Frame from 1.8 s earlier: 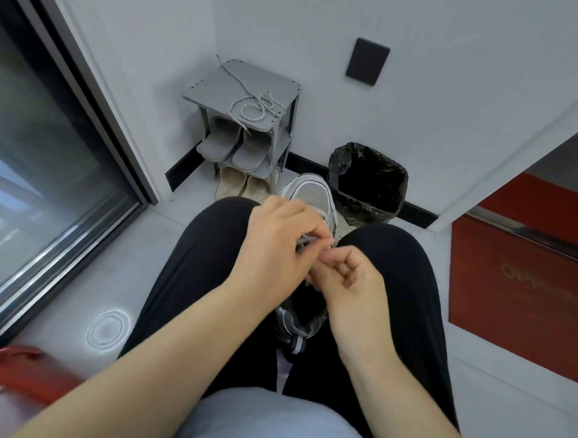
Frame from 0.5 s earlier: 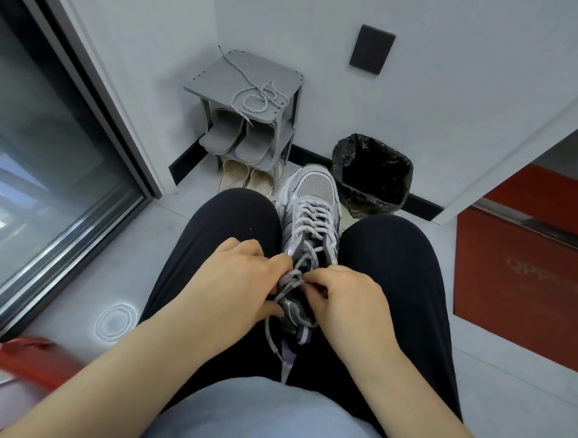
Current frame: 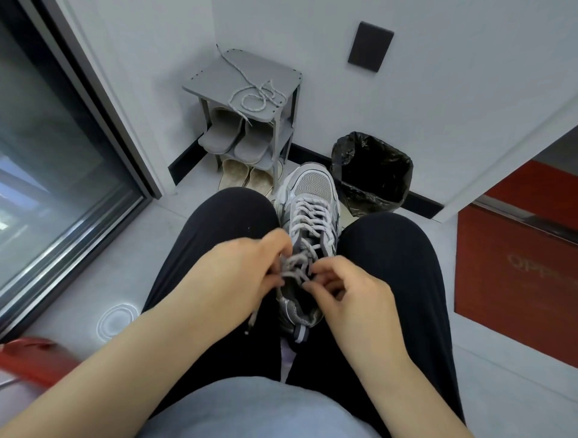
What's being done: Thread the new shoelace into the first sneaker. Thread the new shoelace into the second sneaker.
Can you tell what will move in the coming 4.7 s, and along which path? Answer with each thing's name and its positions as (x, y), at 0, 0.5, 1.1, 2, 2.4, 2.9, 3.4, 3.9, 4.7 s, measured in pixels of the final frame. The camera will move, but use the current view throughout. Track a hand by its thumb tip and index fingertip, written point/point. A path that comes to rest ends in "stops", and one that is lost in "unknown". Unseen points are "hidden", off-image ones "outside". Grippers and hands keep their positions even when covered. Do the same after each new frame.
gray and white sneaker: (305, 249) (310, 247) (310, 246) (303, 229) (297, 226) stops
gray and white sneaker: hidden hidden hidden (275, 201) (271, 189) (259, 184) (261, 204) (261, 204) (263, 221)
light gray shoelace: (305, 242) (311, 237) (314, 231) (306, 225) (299, 207) stops
light gray shoelace: (254, 94) (254, 94) (254, 94) (254, 94) (254, 94) (249, 95) (254, 144) (274, 197) (257, 197)
left hand: (291, 272)/(294, 250) (310, 284)/(308, 295) (313, 258)/(300, 224) (283, 222)/(275, 217) (283, 202)/(275, 193) (277, 190)/(272, 186) (232, 132)/(266, 142) (264, 160)/(274, 169) (249, 179)/(251, 182)
right hand: (303, 285)/(305, 271) (314, 286)/(320, 269) (307, 258)/(326, 235) (314, 233)/(314, 225) (298, 154)/(306, 152) (256, 106)/(254, 108) (269, 169)/(268, 162) (285, 189)/(285, 188) (274, 220)/(283, 228)

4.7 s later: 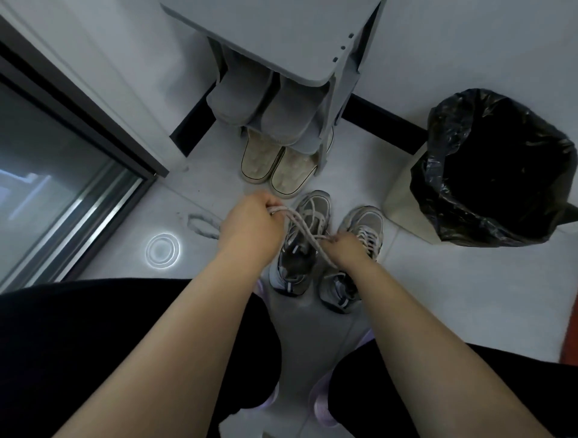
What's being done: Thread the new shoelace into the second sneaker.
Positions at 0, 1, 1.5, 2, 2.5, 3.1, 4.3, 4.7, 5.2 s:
gray and white sneaker: (300, 244) outside outside outside stops
light gray shoelace: (294, 219) outside outside outside outside outside outside outside outside
right hand: (317, 239)/(329, 255) outside outside unknown

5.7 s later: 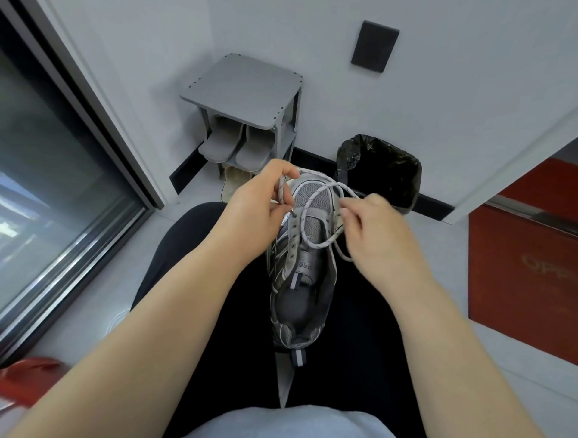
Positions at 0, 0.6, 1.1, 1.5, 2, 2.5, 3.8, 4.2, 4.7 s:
light gray shoelace: (325, 208) (343, 233) (342, 222) (343, 201) (398, 235) (400, 239) (399, 238) (389, 235) (315, 201)
left hand: (285, 205)/(300, 179) (293, 204)/(298, 180) (293, 205)/(298, 165) (294, 203)/(294, 167) (301, 230)/(293, 199) (285, 226)/(294, 206) (282, 221)/(301, 198) (283, 222)/(296, 185) (285, 219)/(308, 208)
right hand: (339, 206)/(331, 209) (374, 228)/(376, 227) (339, 213)/(332, 212) (328, 212)/(322, 215) (310, 229)/(329, 211) (329, 229)/(318, 213) (305, 219)/(303, 213) (306, 208)/(301, 207) (321, 202)/(321, 206)

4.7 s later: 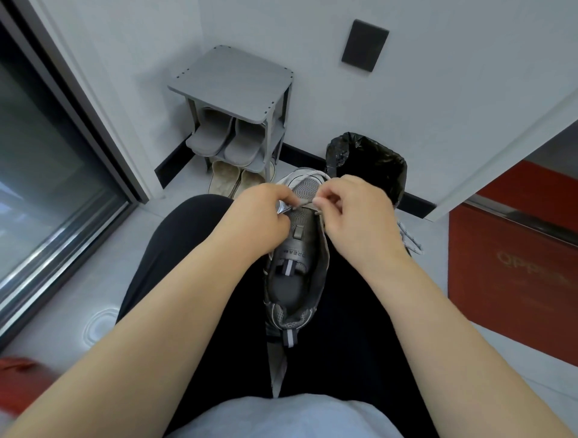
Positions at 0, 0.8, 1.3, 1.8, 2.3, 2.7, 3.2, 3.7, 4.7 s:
light gray shoelace: (309, 194) (308, 190) (323, 190) (288, 197) (310, 171) (354, 100) (277, 196) (277, 200) (302, 214)
left hand: (279, 212)/(301, 201) (310, 206)/(316, 205) (314, 201)/(316, 212) (277, 171)/(291, 175) (277, 193)/(282, 182) (306, 214)/(280, 216) (301, 231)/(273, 246) (246, 205)/(240, 211) (295, 205)/(285, 194)
right hand: (316, 195)/(316, 199) (311, 202)/(307, 194) (312, 200)/(304, 165) (298, 203)/(308, 189) (329, 127)/(340, 151) outside (299, 218)/(292, 192) (306, 214)/(304, 188) (302, 187)/(315, 201)

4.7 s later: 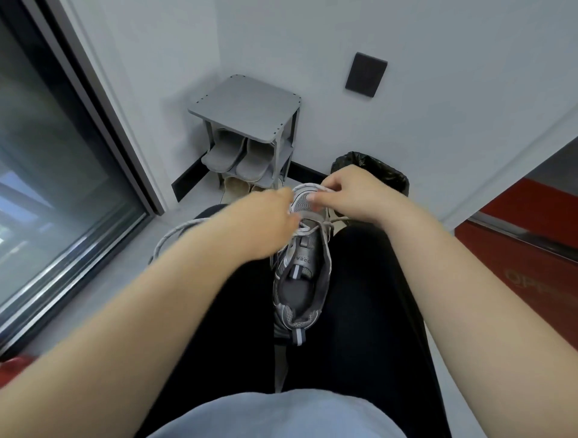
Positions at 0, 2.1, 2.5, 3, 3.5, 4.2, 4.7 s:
light gray shoelace: (303, 221) (310, 237) (310, 237) (216, 260) (212, 265) (322, 201) (355, 281)
left hand: (296, 212)/(288, 203) (288, 299)/(266, 301) (310, 230)/(298, 216) (309, 261)/(302, 227) (319, 257)/(313, 253) (279, 213)/(270, 227) (335, 226)/(356, 230)
right hand: (303, 197)/(315, 210) (315, 217)/(325, 220) (324, 210)/(326, 222) (324, 208)/(323, 222) (308, 231)/(317, 220) (379, 154)/(382, 163) (313, 231)/(306, 200)

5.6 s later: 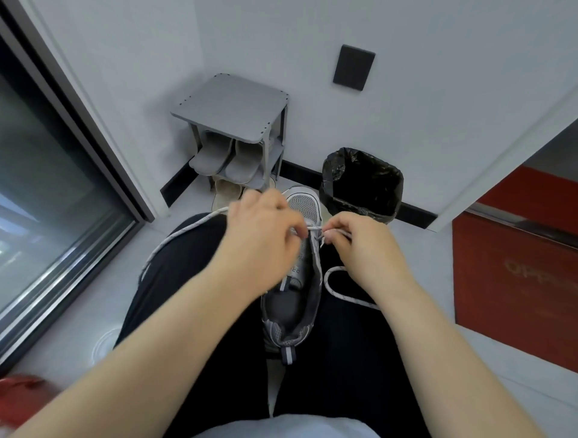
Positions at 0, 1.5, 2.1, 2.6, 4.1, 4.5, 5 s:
light gray shoelace: (318, 230) (315, 228) (322, 232) (314, 224) (301, 228) (317, 227) (284, 231)
left hand: (290, 224)/(305, 226) (302, 226)/(303, 229) (280, 224)/(282, 228) (282, 221)/(282, 225) (281, 222)/(276, 230) (303, 229)/(293, 232) (264, 195)/(255, 216)
right hand: (327, 232)/(320, 235) (321, 211)/(319, 222) (322, 211)/(319, 219) (300, 248)/(309, 225) (316, 251)/(335, 236) (314, 254)/(337, 236) (314, 252)/(320, 233)

